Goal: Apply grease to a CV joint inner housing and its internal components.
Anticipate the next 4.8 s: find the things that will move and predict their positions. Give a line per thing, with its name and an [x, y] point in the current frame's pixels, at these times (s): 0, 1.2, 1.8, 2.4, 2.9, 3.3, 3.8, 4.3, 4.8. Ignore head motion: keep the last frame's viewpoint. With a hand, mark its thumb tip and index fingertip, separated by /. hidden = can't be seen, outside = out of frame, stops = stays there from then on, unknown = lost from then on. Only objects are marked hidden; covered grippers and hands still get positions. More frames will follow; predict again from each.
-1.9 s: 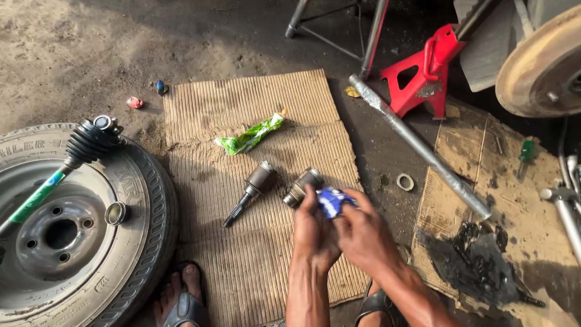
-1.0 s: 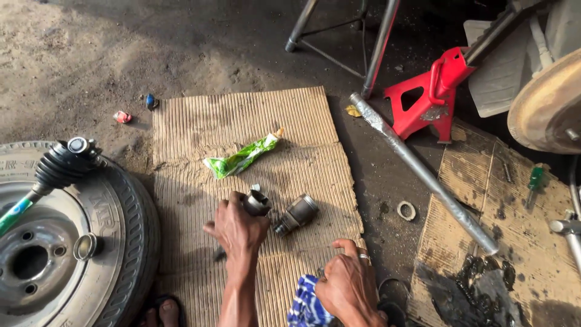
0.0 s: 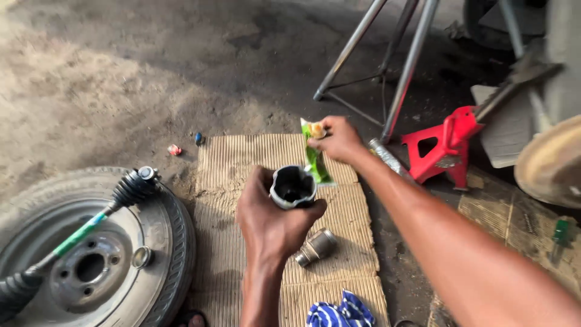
metal CV joint inner housing: [293, 187] outside outside outside outside outside stops
green and white grease pouch: [315, 154] [359, 157] [331, 170] [325, 177] [326, 177] [270, 217] [302, 318] [365, 290] hidden
left hand: [317, 200]/[284, 182] outside/[344, 296] outside outside outside/[321, 305] [206, 65]/[276, 111] [251, 90]/[309, 67] [297, 88]/[343, 65] [339, 67]/[328, 49]
right hand: [309, 142]/[315, 132] [348, 103]/[359, 100] [329, 117]/[339, 109] [321, 139]/[331, 121] [326, 146]/[333, 116] [339, 200]/[302, 180] [359, 179]/[320, 79] [383, 169]/[331, 135] unknown

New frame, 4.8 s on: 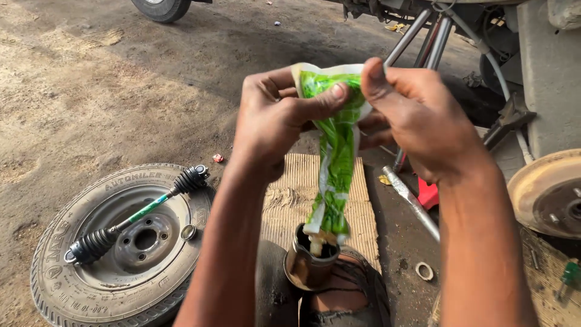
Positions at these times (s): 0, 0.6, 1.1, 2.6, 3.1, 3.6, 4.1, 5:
green and white grease pouch: [334, 145] [331, 168] [330, 170] [319, 180] [317, 186] [311, 179] [313, 158] [317, 177]
left hand: [342, 91]/[340, 87] [314, 103]/[314, 98] [316, 118]/[317, 116] [311, 151]/[312, 142] [305, 146]/[312, 147] [307, 155]/[311, 155] [297, 129]/[323, 144] [307, 167]/[326, 160]
right hand: [377, 67]/[343, 100] [335, 106]/[329, 104] [340, 124]/[334, 129] [332, 162]/[324, 154] [322, 166]/[327, 172] [322, 180]/[320, 184] [314, 162]/[306, 163] [300, 167]/[283, 161]

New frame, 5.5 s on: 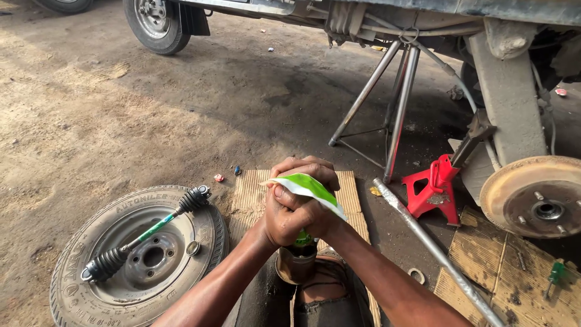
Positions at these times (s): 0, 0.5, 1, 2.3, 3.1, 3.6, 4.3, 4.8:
left hand: [317, 218]/[332, 187] [319, 208]/[331, 181] [322, 206]/[328, 189] [299, 180]/[303, 178] [303, 186]/[300, 183] [308, 193]/[302, 186] [298, 198]/[300, 194] [294, 202]/[288, 200]
right hand: [273, 195]/[271, 188] [281, 192]/[277, 185] [285, 190]/[277, 182] [315, 170]/[311, 172] [307, 184]/[307, 183] [311, 190]/[314, 189] [306, 195]/[307, 195] [317, 197]/[310, 193]

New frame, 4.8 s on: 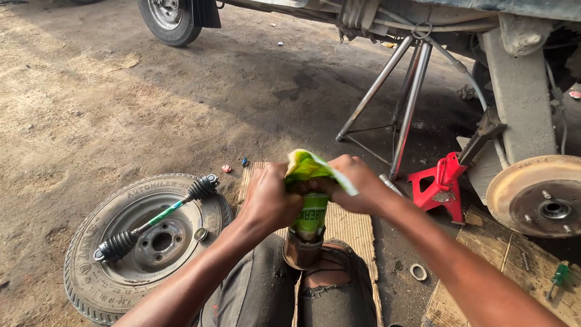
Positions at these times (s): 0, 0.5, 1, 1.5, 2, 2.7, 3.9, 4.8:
green and white grease pouch: [312, 189] [305, 184] [312, 172] [307, 195] [308, 192] [306, 190] [312, 186] [272, 187]
left hand: [300, 192]/[295, 189] [306, 189]/[303, 177] [301, 165]/[320, 172] [360, 212]/[360, 167] [351, 207]/[357, 165] [344, 218]/[354, 159] [348, 224]/[326, 123] [310, 203]/[307, 184]
right hand: [323, 188]/[316, 184] [320, 186]/[316, 189] [310, 184]/[297, 174] [294, 196]/[291, 173] [287, 187]/[295, 178] [286, 191]/[297, 180] [300, 170]/[295, 122] [313, 202]/[301, 188]

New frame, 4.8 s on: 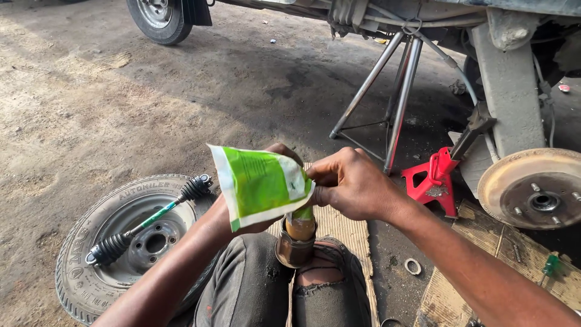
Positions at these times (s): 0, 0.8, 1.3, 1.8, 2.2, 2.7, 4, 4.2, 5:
green and white grease pouch: [268, 185] [280, 198] [296, 215] [294, 190] [295, 199] [258, 196] [296, 156] [301, 159] [253, 130]
left hand: [306, 201]/[302, 182] [301, 184]/[293, 169] [297, 193]/[291, 177] [300, 203]/[298, 178] [299, 192]/[297, 168] [287, 196]/[298, 178] [302, 174]/[291, 180] [312, 178]/[302, 183] [271, 143]/[269, 148]
right hand: [308, 199]/[297, 186] [311, 201]/[296, 192] [305, 193]/[297, 183] [311, 198]/[310, 199] [310, 199]/[304, 197] [329, 201]/[306, 189] [305, 227]/[296, 203] [307, 226]/[304, 202] [339, 248]/[313, 197]

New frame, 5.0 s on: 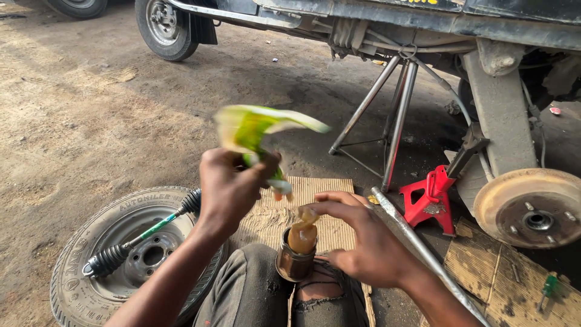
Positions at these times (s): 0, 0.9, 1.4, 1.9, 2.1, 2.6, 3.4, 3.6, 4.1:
green and white grease pouch: [254, 142] [203, 216] [220, 216] [217, 215] [219, 215] [217, 215] [222, 212] stops
left hand: [271, 154]/[270, 160] [222, 180]/[241, 185] [232, 184]/[253, 188] [236, 182]/[257, 185] [237, 182]/[257, 185] stops
right hand: [336, 258]/[311, 207] [314, 273]/[306, 254] [304, 271]/[312, 238] [304, 278]/[316, 256] [307, 277]/[311, 239] [307, 285]/[320, 253] [313, 268]/[313, 216] [316, 270]/[295, 226] [318, 284]/[304, 236]

